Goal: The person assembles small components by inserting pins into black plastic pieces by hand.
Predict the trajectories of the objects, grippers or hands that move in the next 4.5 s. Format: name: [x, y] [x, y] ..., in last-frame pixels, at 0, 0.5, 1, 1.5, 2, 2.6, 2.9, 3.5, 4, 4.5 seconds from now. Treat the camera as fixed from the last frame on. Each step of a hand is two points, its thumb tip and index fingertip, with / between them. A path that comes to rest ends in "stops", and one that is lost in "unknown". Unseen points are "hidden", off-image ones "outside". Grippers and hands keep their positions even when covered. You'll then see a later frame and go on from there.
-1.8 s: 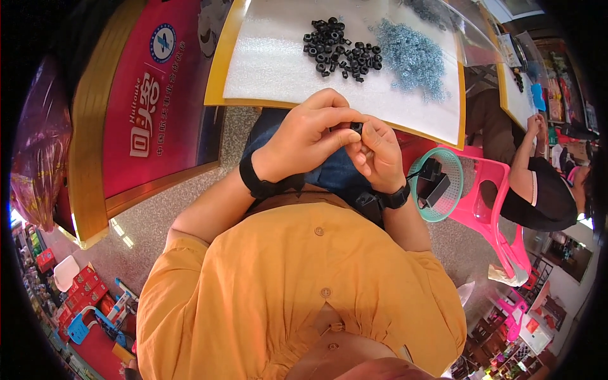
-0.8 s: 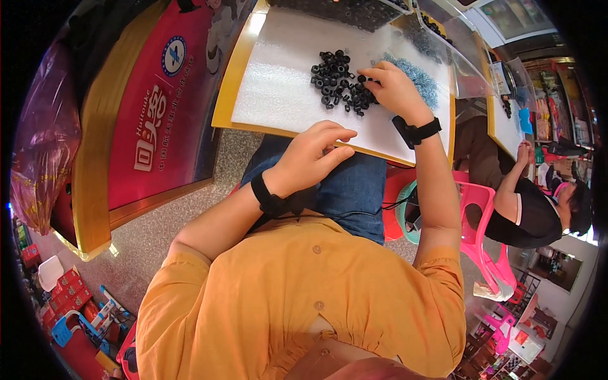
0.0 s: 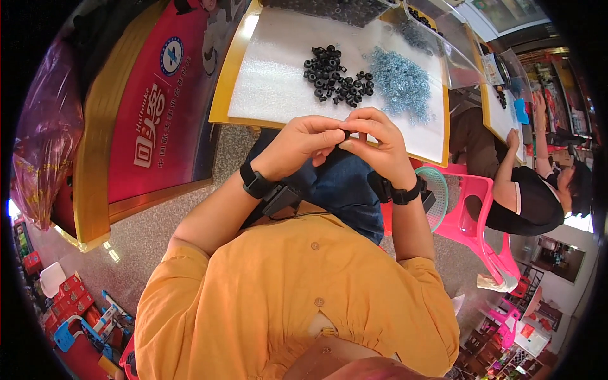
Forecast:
black plastic ring: [346, 135] [340, 127] [341, 132] [344, 134] [341, 128] [345, 132] [349, 142] [349, 149] [346, 140] [344, 135]
small black plastic plug: hidden hidden hidden [359, 118] [359, 118] [359, 118] [359, 118] [359, 118] [358, 115] [367, 135]
left hand: [340, 131]/[352, 131] [341, 134]/[345, 123] [344, 139]/[347, 131] [343, 138]/[348, 130] [343, 136]/[349, 125] [345, 141]/[350, 126] [348, 151]/[354, 137] [349, 155]/[354, 146] [345, 148]/[350, 137] [343, 143]/[348, 131]
right hand: [348, 139]/[346, 123] [349, 67]/[349, 65] [362, 107]/[362, 104] [367, 66]/[366, 64] [360, 40]/[359, 39] [363, 122]/[357, 115] [361, 139]/[360, 130] [356, 154]/[353, 145] [361, 119]/[362, 111] [369, 141]/[368, 130]

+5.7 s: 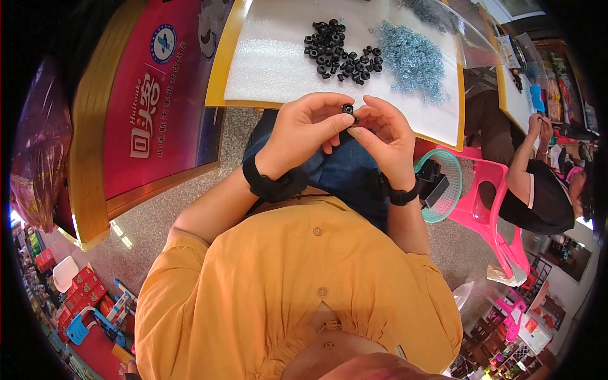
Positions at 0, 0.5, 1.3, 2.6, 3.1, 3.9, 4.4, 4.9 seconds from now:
black plastic ring: [348, 109] [348, 111] [347, 111] [353, 127] [354, 131] [354, 132] [356, 135] [357, 137]
small black plastic plug: [355, 121] [357, 121] [363, 118] [360, 127] [362, 132] [363, 132] [365, 136] [363, 138]
left hand: [347, 118]/[352, 102] [348, 117]/[352, 104] [348, 118]/[352, 105] [350, 133]/[357, 117] [352, 138]/[361, 118] [351, 141]/[359, 124] [355, 143]/[361, 126] [353, 148]/[363, 126]
right hand: [355, 132]/[365, 97] [354, 130]/[358, 116] [362, 126]/[364, 113] [362, 132]/[364, 123] [365, 137]/[364, 126] [365, 140]/[367, 126] [365, 141]/[367, 128] [364, 133]/[348, 133]

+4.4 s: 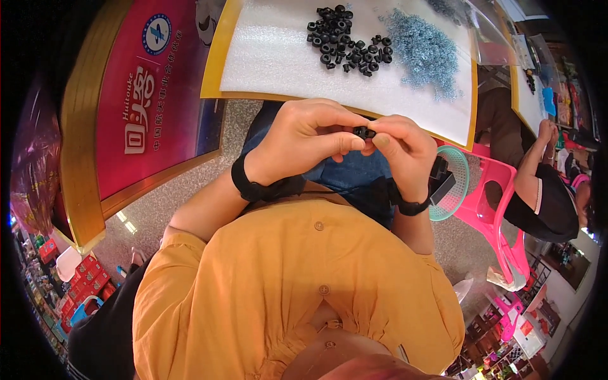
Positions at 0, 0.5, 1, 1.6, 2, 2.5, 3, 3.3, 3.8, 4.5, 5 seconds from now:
black plastic ring: hidden hidden hidden hidden hidden hidden hidden hidden hidden [366, 38] [356, 103]
left hand: [359, 141]/[366, 123] [356, 146]/[368, 123] [363, 142]/[372, 120] [351, 140]/[363, 119] [354, 134]/[365, 112] [358, 123]/[366, 92] [355, 115]/[359, 95] [355, 117]/[357, 101] [353, 117]/[356, 103] [346, 102]/[350, 93] [351, 113]/[359, 91]
right hand: [370, 139]/[373, 125] [370, 129]/[352, 129] [381, 128]/[357, 127] [369, 124]/[345, 124] [369, 116]/[349, 121] outside outside [352, 21]/[356, 18] [379, 84]/[381, 79] [371, 41]/[372, 36] [367, 96]/[354, 106]

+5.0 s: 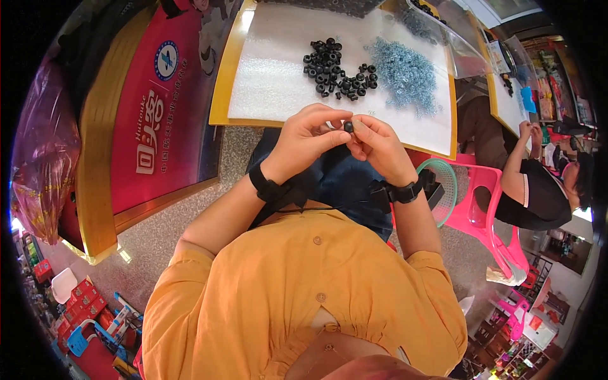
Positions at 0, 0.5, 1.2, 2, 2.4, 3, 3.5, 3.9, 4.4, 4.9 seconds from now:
black plastic ring: [349, 126] [341, 129] [343, 134] [347, 140] [349, 139] [344, 130] [342, 127] [347, 131] [353, 139] [353, 143]
small translucent blue pin: hidden hidden [405, 106] [348, 139] [346, 134] [344, 128] [342, 126] [348, 130] [354, 138] hidden
small black plastic plug: hidden hidden hidden hidden hidden hidden [364, 79] [373, 122] [373, 136] [361, 141]
left hand: [345, 136]/[350, 115] [338, 136]/[342, 120] [345, 146]/[345, 129] [351, 151]/[350, 135] [350, 147]/[352, 139] [343, 137]/[347, 125] [342, 136]/[345, 125] [347, 141]/[352, 126] [352, 150]/[359, 131] [352, 151]/[360, 132]
right hand: [358, 119]/[346, 129] [351, 128]/[340, 135] [408, 109]/[408, 105] [356, 143]/[355, 135] [360, 149]/[353, 135] [373, 90]/[369, 84] [369, 83]/[367, 79] [381, 121]/[373, 111] [380, 139]/[374, 127] [364, 143]/[365, 134]

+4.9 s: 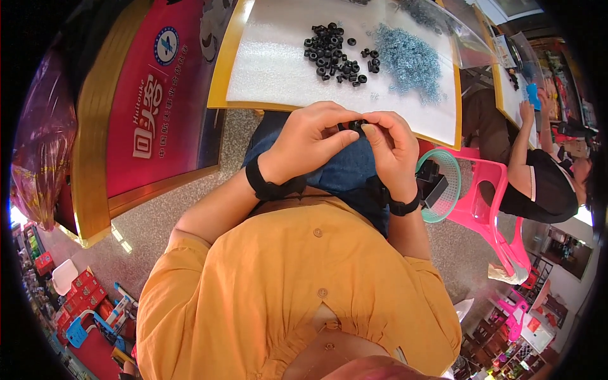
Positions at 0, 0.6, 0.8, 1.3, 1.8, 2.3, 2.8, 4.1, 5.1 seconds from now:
black plastic ring: [354, 125] [354, 126] [355, 129] [355, 138] [356, 133] [350, 135] [352, 130] [363, 140] [367, 153]
small black plastic plug: [363, 123] [362, 126] [362, 128] [360, 139] [363, 135] [356, 137] [359, 129] [372, 141] hidden
left hand: [354, 133]/[362, 115] [352, 132]/[360, 117] [353, 134]/[363, 117] [348, 144]/[366, 125] [352, 143]/[367, 124] [349, 145]/[363, 128] [352, 141]/[361, 119] [363, 150]/[364, 133] [362, 161]/[373, 146]
right hand: [366, 127]/[367, 117] [363, 130]/[365, 122] [368, 127]/[360, 119] [367, 134]/[349, 130] [370, 132]/[346, 124] [363, 136]/[339, 126] [365, 131]/[357, 118] [367, 143]/[371, 132] [390, 108]/[359, 142]

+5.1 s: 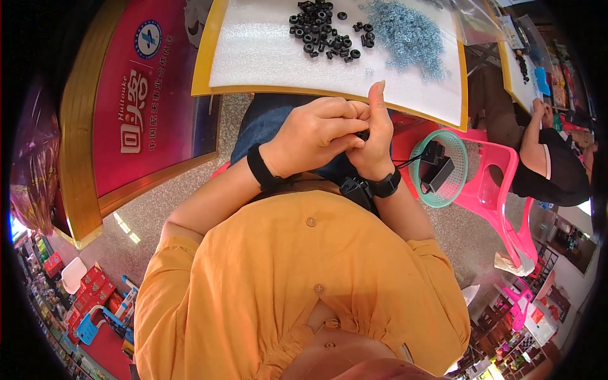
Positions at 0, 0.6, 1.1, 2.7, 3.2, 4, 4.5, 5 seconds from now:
black plastic ring: [362, 134] [356, 123] [348, 116] [348, 120] [353, 126] [350, 114] [354, 122] [350, 129]
left hand: [357, 143]/[368, 126] [352, 135]/[360, 110] [351, 130]/[358, 105] [353, 134]/[348, 110] [357, 141]/[341, 126] [355, 129]/[352, 111] [355, 134]/[363, 105] [351, 142]/[362, 117]
right hand: [386, 85]/[353, 122] [378, 120]/[340, 112] [371, 107]/[337, 108] [367, 102]/[358, 129] [364, 112]/[360, 133] [385, 111]/[353, 119] [377, 119]/[339, 112] [366, 125]/[341, 118]

